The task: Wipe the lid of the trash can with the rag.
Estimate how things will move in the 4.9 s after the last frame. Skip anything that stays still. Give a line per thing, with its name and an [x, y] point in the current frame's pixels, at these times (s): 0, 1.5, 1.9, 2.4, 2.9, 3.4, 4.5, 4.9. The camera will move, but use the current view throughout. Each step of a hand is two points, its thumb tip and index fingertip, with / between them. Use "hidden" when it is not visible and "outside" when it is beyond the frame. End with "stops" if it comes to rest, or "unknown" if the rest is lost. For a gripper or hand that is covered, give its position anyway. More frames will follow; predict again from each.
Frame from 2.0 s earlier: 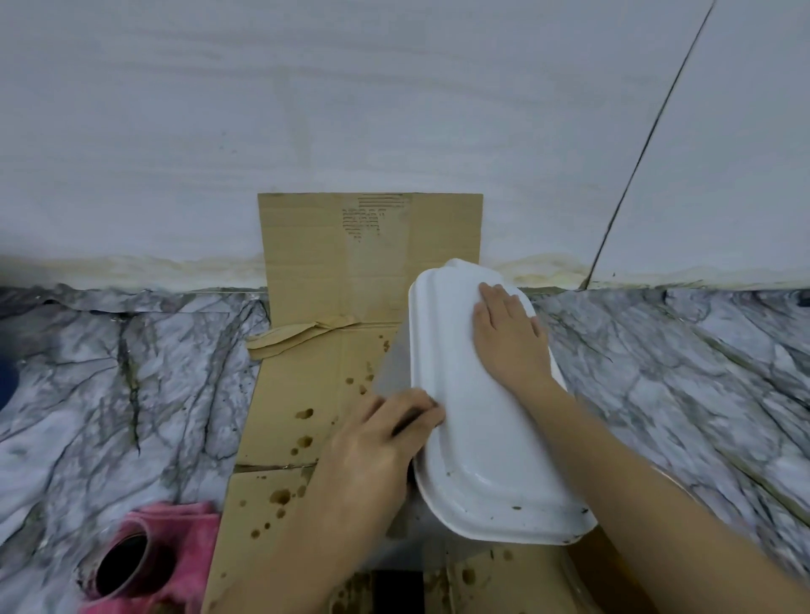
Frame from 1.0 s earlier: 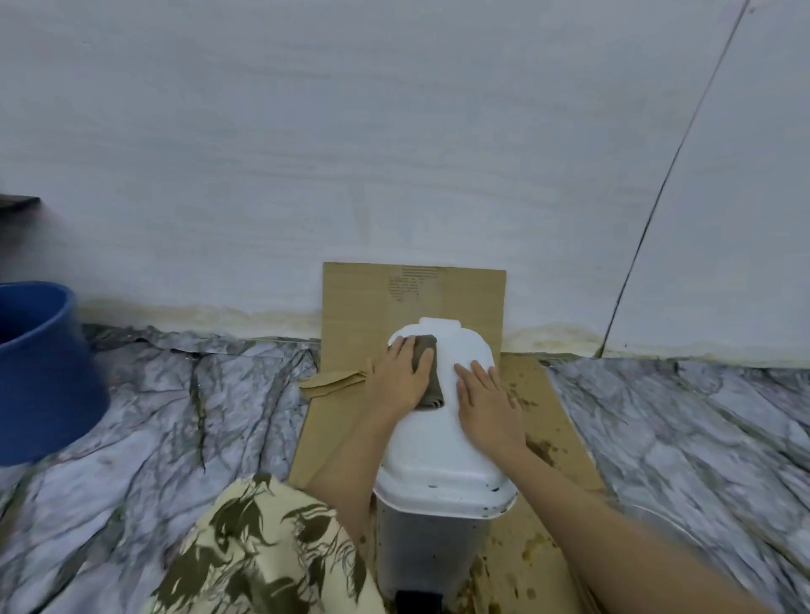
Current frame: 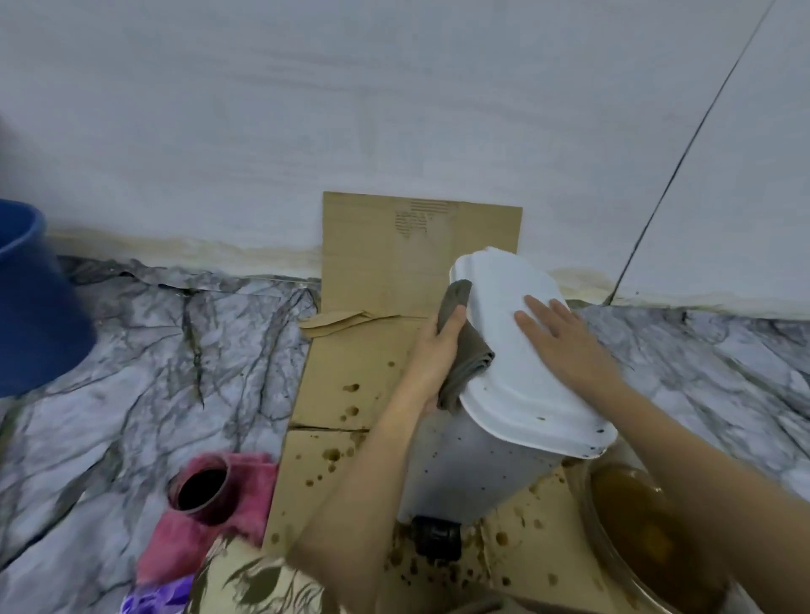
gray pedal trash can with white lid: [494, 392] [473, 388] [460, 398] [467, 403] [456, 397] [468, 399] [462, 399] [460, 397]
olive-gray rag: [463, 346] [470, 385] [498, 389] [458, 389] [502, 392] [562, 409] [536, 410] [506, 396]
left hand: [467, 311]/[471, 315] [470, 311]/[453, 306] [418, 321]/[419, 305] [430, 324]/[465, 325] [430, 336]/[429, 316] [437, 336]/[436, 317] [427, 335]/[432, 317] [428, 334]/[432, 316]
right hand: [519, 323]/[524, 302] [526, 302]/[536, 279] [483, 434]/[481, 347] [435, 411]/[447, 344] [468, 414]/[494, 344] [540, 446]/[530, 362] [487, 452]/[559, 364] [483, 447]/[521, 347]

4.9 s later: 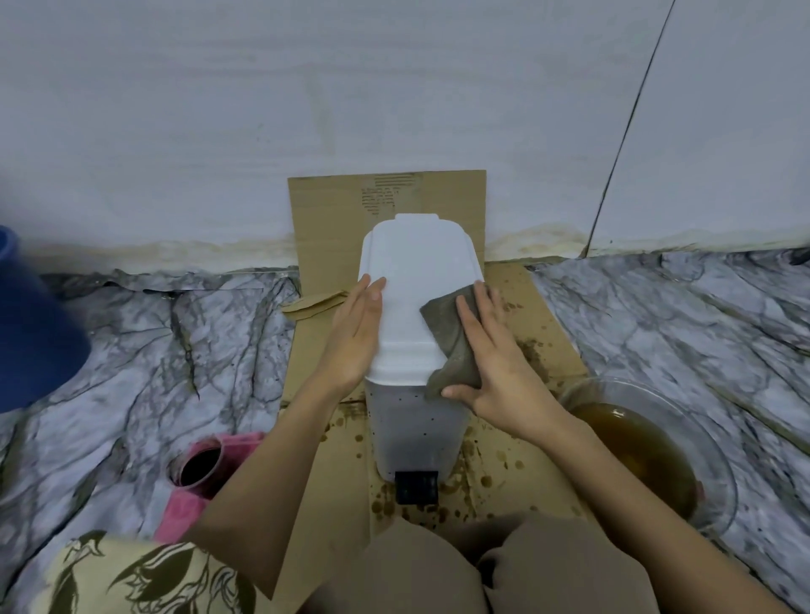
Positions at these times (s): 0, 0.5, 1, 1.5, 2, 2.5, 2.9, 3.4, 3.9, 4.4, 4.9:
gray pedal trash can with white lid: [415, 349] [421, 349] [418, 349] [425, 349] [422, 350] [420, 348] [424, 349] [394, 343] [359, 328] [366, 305] [368, 296]
olive-gray rag: [452, 341] [486, 347] [477, 341] [497, 361] [497, 364] [473, 341] [492, 359] [434, 333] [386, 323] [393, 254] [385, 250]
left hand: [375, 293]/[384, 279] [383, 293]/[390, 278] [377, 297]/[385, 279] [377, 299]/[383, 282] [373, 296]/[381, 279] [372, 299]/[381, 282] [378, 298]/[385, 280] [409, 256]/[400, 238] [347, 266]/[345, 242] [357, 264]/[356, 237] [360, 261]/[358, 233]
right hand: [436, 390]/[461, 295] [478, 384]/[459, 310] [446, 360]/[465, 293] [474, 393]/[487, 320] [473, 373]/[482, 328] [429, 357]/[488, 297] [469, 372]/[493, 313] [447, 286]/[438, 274] [377, 289]/[384, 263] [382, 215]/[373, 230] [373, 206]/[363, 221]

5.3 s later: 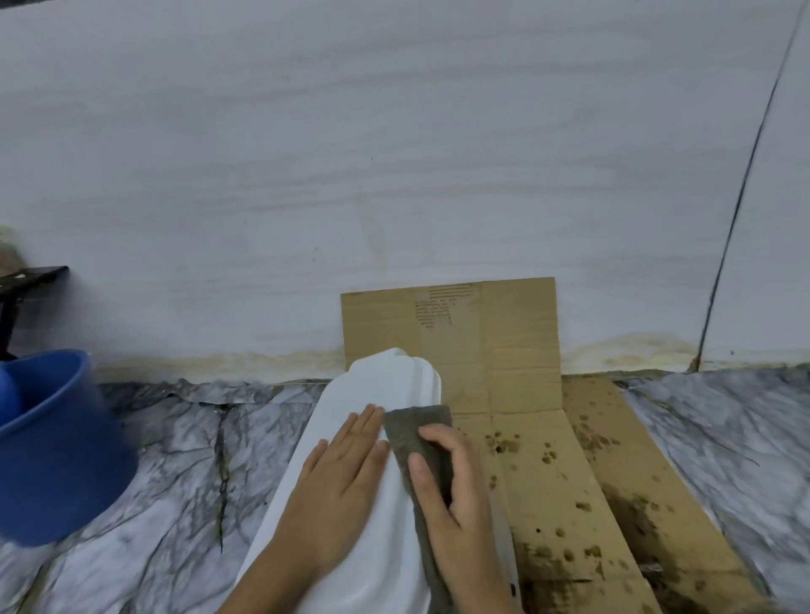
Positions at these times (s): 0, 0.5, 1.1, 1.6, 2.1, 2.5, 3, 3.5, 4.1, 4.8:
gray pedal trash can with white lid: [392, 506] [397, 506] [388, 545] [383, 540] [387, 532] [393, 536] [410, 529] [413, 533] [404, 537] [400, 544]
olive-gray rag: [423, 462] [441, 385] [411, 464] [391, 565] [437, 501] [413, 447] [445, 567] [502, 600] outside [412, 492]
left hand: [380, 445]/[386, 402] [389, 443]/[388, 400] [377, 444]/[379, 404] [371, 439]/[373, 401] [351, 440]/[354, 402] [363, 448]/[353, 402] [394, 445]/[380, 398] [394, 445]/[380, 399] [384, 444]/[369, 399] [379, 442]/[364, 403]
right hand: [411, 457]/[407, 435] [406, 349]/[396, 353] [406, 428]/[408, 391] [388, 488]/[392, 436] [445, 473]/[453, 450] [424, 413]/[416, 397] [453, 522]/[456, 488] [512, 565]/[507, 555] [494, 579]/[500, 557] [434, 425]/[425, 413]

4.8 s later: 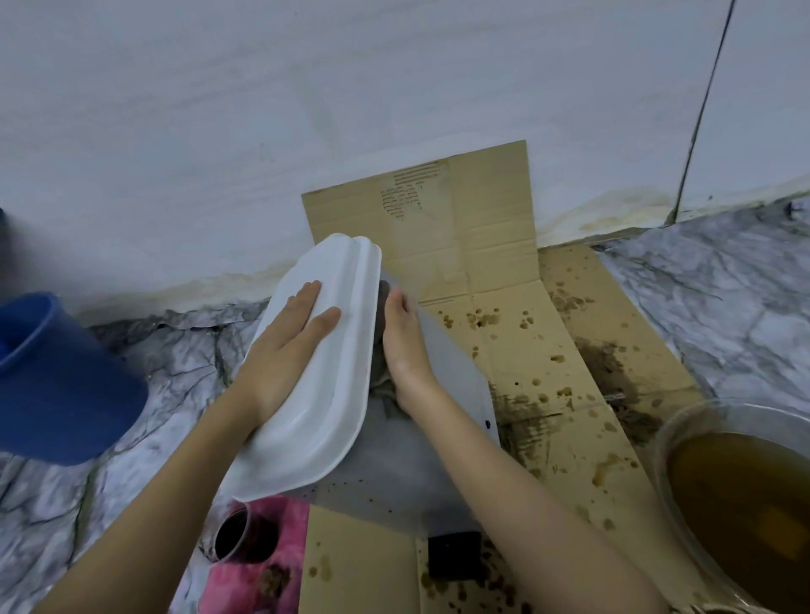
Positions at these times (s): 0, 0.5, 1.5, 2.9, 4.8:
olive-gray rag: [381, 354] [383, 469] [430, 405] [367, 441] [483, 427]
left hand: [334, 309]/[320, 279] [341, 313]/[324, 278] [373, 308]/[350, 271] [337, 312]/[322, 279] [344, 310]/[336, 271]
right hand: [392, 290]/[387, 285] [398, 415]/[374, 382] [438, 376]/[434, 356] [375, 382]/[382, 341] [484, 387]/[486, 395]

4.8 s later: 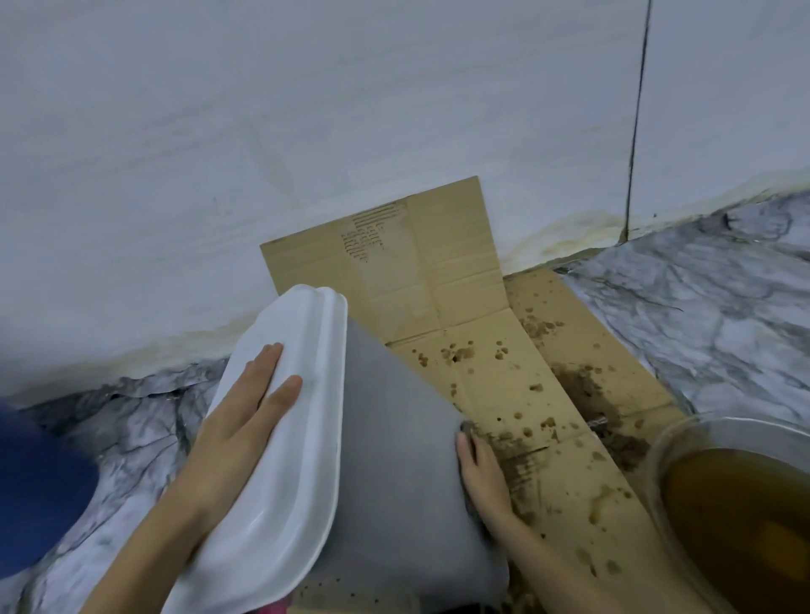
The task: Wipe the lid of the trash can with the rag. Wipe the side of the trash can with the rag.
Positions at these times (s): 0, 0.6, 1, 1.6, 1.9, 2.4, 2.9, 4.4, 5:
gray pedal trash can with white lid: [342, 462] [415, 455] [390, 494] [393, 497] [391, 461] [384, 381] [391, 366] [406, 378] [409, 377]
olive-gray rag: [467, 475] [518, 387] [442, 398] [506, 468] [404, 373] [395, 287] [420, 366] [415, 413] [443, 408]
left hand: [295, 378]/[286, 334] [431, 349]/[408, 316] [322, 448]/[319, 391] [355, 469]/[346, 404] [338, 422]/[334, 377] [331, 245]/[356, 273] [351, 221]/[355, 248] [370, 229]/[361, 236] [373, 226]/[362, 237]
right hand: [462, 431]/[467, 437] [536, 350]/[507, 352] [418, 409]/[402, 376] [377, 529]/[380, 478] [351, 422]/[356, 332] [376, 309]/[361, 273] [411, 403]/[383, 366] [404, 462]/[389, 405] [414, 449]/[461, 358]

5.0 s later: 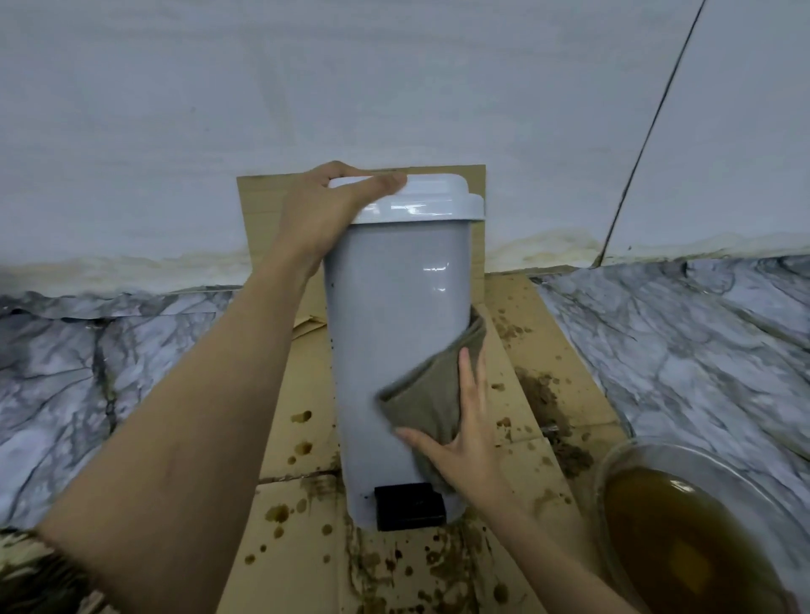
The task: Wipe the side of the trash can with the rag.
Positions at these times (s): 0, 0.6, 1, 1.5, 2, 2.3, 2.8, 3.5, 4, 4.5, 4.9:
olive-gray rag: [433, 392] [422, 304] [356, 465] [359, 370] [368, 430] [369, 377] [399, 491] [339, 492] [346, 406] [380, 305] [388, 346]
left hand: [407, 180]/[384, 190] [406, 183]/[383, 192] [407, 186]/[382, 198] [401, 186]/[373, 197] [397, 191]/[368, 198] [404, 188]/[374, 199] [396, 191]/[369, 199] [398, 192]/[369, 202] [395, 192]/[368, 203] [408, 193]/[377, 204] [369, 163]/[380, 200]
right hand: [395, 431]/[460, 345] [389, 337]/[407, 286] [330, 533]/[352, 523] [334, 429]/[321, 394] [363, 474]/[351, 460] [333, 441]/[333, 374] [410, 516]/[400, 508] [310, 565]/[360, 519] [327, 483]/[331, 442] [341, 324]/[346, 274] [360, 395]/[360, 332]

